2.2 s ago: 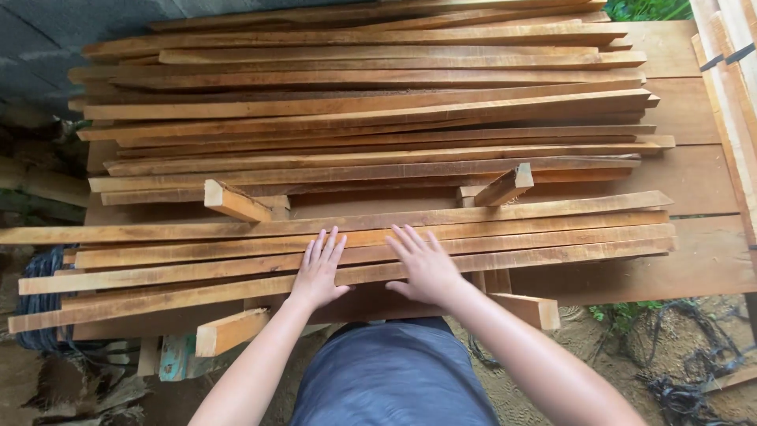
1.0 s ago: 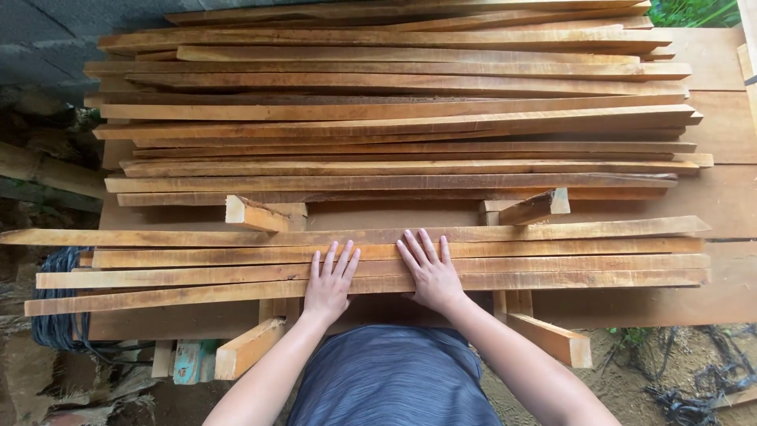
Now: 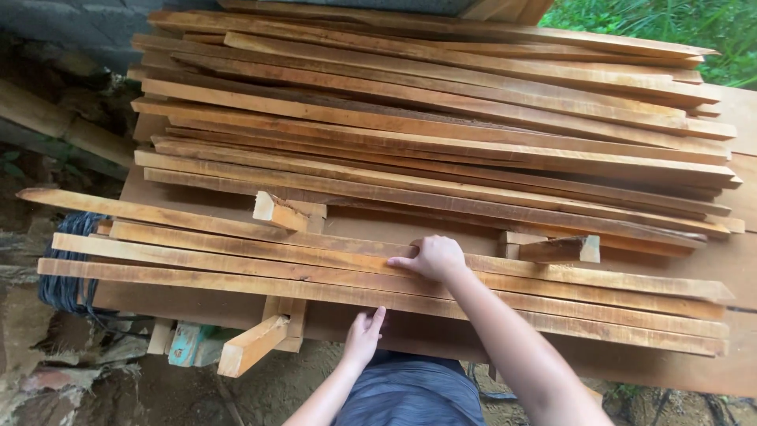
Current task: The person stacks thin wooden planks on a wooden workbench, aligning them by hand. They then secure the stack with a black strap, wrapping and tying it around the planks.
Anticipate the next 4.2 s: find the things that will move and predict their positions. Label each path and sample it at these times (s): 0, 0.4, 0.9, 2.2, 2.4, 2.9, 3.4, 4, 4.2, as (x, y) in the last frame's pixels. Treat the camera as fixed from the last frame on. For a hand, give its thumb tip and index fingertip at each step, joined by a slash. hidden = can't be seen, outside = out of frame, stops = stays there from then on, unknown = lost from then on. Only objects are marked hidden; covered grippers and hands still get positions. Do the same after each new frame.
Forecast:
bundle of thin wooden planks: (381, 270) (372, 287) (373, 277) (367, 263) (366, 266) (356, 261) (353, 258) (355, 265) (356, 264)
left hand: (384, 308)/(379, 312) (373, 291)/(375, 294) (367, 287)/(365, 290) (223, 285)/(248, 271) (221, 297)/(247, 278) (214, 287)/(230, 267) (208, 286)/(232, 271) (232, 286)/(250, 273) (237, 286)/(255, 268)
right hand: (387, 266)/(415, 261) (389, 275)/(408, 255) (387, 268)/(405, 249) (232, 217)/(274, 219) (227, 216)/(265, 217) (212, 219)/(249, 227) (222, 217)/(264, 221) (237, 239)/(276, 235) (232, 240)/(270, 236)

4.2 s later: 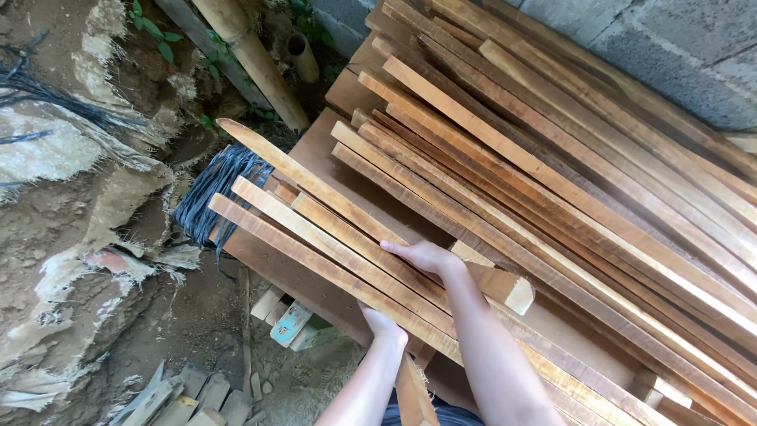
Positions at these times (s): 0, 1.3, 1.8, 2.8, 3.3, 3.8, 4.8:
bundle of thin wooden planks: (494, 347) (541, 398) (544, 408) (526, 410) (520, 406) (512, 404) (519, 407)
left hand: (354, 289)/(370, 273) (564, 405)/(538, 351) (565, 417)/(530, 361) (554, 422)/(536, 371) stops
right hand: (381, 247)/(401, 249) (586, 394)/(597, 400) (576, 401)/(577, 404) (557, 391)/(555, 395) (551, 386)/(551, 389) (512, 358)/(514, 363) (538, 377)/(536, 375)

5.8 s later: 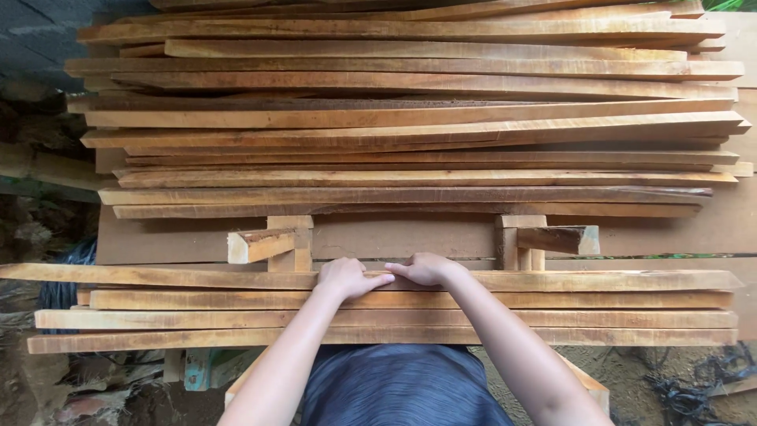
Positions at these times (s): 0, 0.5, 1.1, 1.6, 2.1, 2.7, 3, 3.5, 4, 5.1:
bundle of thin wooden planks: (388, 308) (385, 293) (385, 291) (388, 270) (394, 260) (389, 274) (391, 278) (392, 270) (377, 262) (384, 265)
left hand: (395, 282)/(360, 289) (380, 293)/(360, 270) (347, 342)/(352, 291) (348, 322)/(354, 273) (450, 277)/(432, 239) (496, 263)/(458, 246) (502, 266)/(468, 247) (398, 323)/(406, 278) (400, 322)/(398, 277) (210, 312)/(240, 289)
right hand: (387, 271)/(401, 275) (380, 277)/(401, 273) (443, 330)/(434, 286) (436, 319)/(432, 265) (502, 302)/(478, 298) (516, 283)/(489, 275) (513, 287)/(488, 282) (422, 308)/(423, 304) (385, 261)/(394, 252) (191, 271)/(237, 254)

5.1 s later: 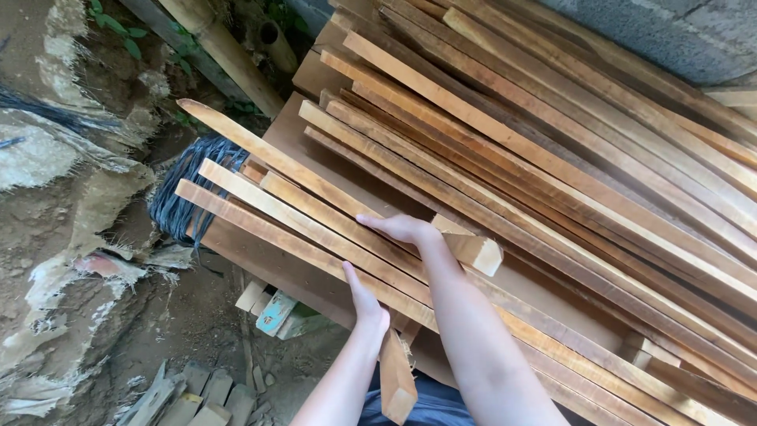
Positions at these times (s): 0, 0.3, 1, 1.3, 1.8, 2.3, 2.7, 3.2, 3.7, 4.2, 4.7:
bundle of thin wooden planks: (471, 308) (475, 306) (478, 319) (478, 321) (477, 311) (502, 319) stops
left hand: (344, 264)/(362, 255) (349, 263)/(362, 261) (337, 263)/(347, 260) (326, 269)/(344, 268) (333, 255)/(327, 269) (502, 384)/(487, 322) (475, 363)/(512, 315) (474, 368)/(517, 328) (499, 338)/(490, 286) (399, 303)/(398, 251) (402, 303)/(401, 255)
right hand: (359, 220)/(381, 223) (354, 227)/(375, 228) (337, 217)/(352, 216) (340, 210)/(361, 213) (347, 226)/(369, 203) (492, 385)/(520, 353) (538, 409)/(578, 364) (538, 412)/(568, 360) (486, 355)/(516, 324) (450, 310)/(486, 277) (456, 298)/(482, 273)

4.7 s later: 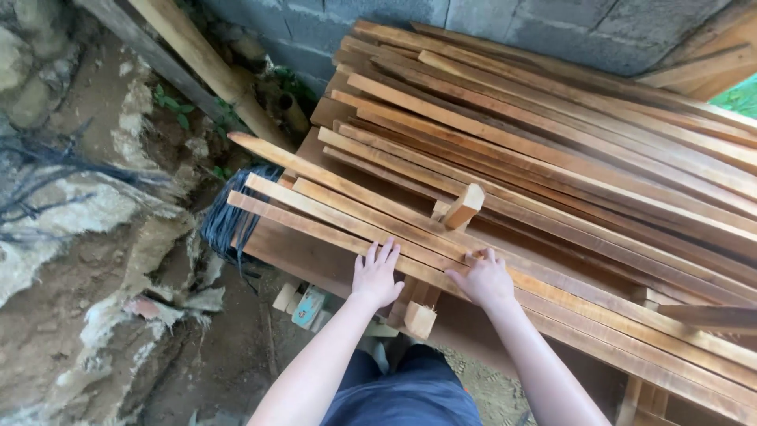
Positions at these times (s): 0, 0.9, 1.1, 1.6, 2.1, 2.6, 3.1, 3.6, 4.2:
black strap: hidden hidden hidden (288, 227) (287, 232) (306, 213) (402, 196) (387, 215) (388, 220)
left hand: (402, 283)/(396, 241) (266, 254)/(270, 249) (253, 252)/(255, 235) (256, 258)/(263, 241) (254, 262)/(263, 240) (257, 257)/(262, 235) (307, 244)/(288, 240) (341, 247)/(349, 253) (342, 255)/(368, 250)
right hand: (448, 271)/(469, 251) (269, 284)/(282, 269) (279, 253)/(285, 252) (283, 242)/(290, 248) (282, 253)/(288, 247) (315, 224)/(325, 228) (404, 200)/(409, 204) (391, 217)/(385, 225) (392, 227)/(396, 234)

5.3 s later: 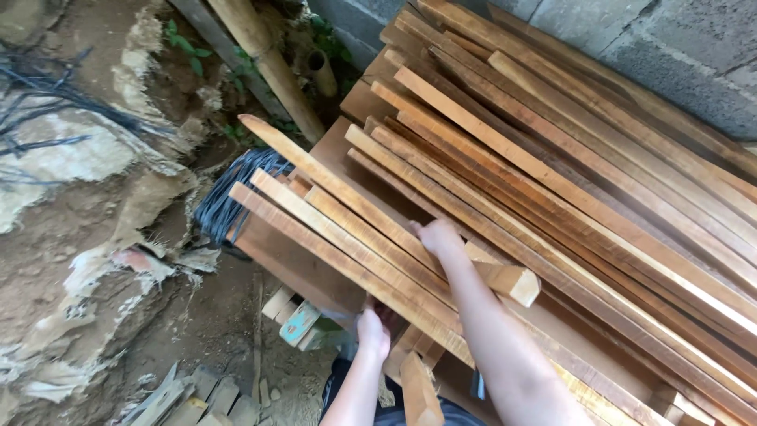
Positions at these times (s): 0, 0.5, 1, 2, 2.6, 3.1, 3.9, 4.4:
black strap: (426, 243) (438, 285) (421, 274) (408, 262) (403, 273) (406, 255) (403, 257) (407, 261)
left hand: (367, 293)/(380, 290) (344, 314)/(365, 317) (337, 318)/(345, 333) (449, 223)/(437, 224) (427, 239)/(423, 239) (412, 244)/(410, 249) stops
right hand: (406, 223)/(430, 232) (406, 237)/(409, 234) (421, 255)/(417, 244) (426, 248)/(421, 235) (426, 238)/(421, 236) (421, 241)/(429, 240) (417, 254)/(412, 244) (425, 247)/(420, 240)

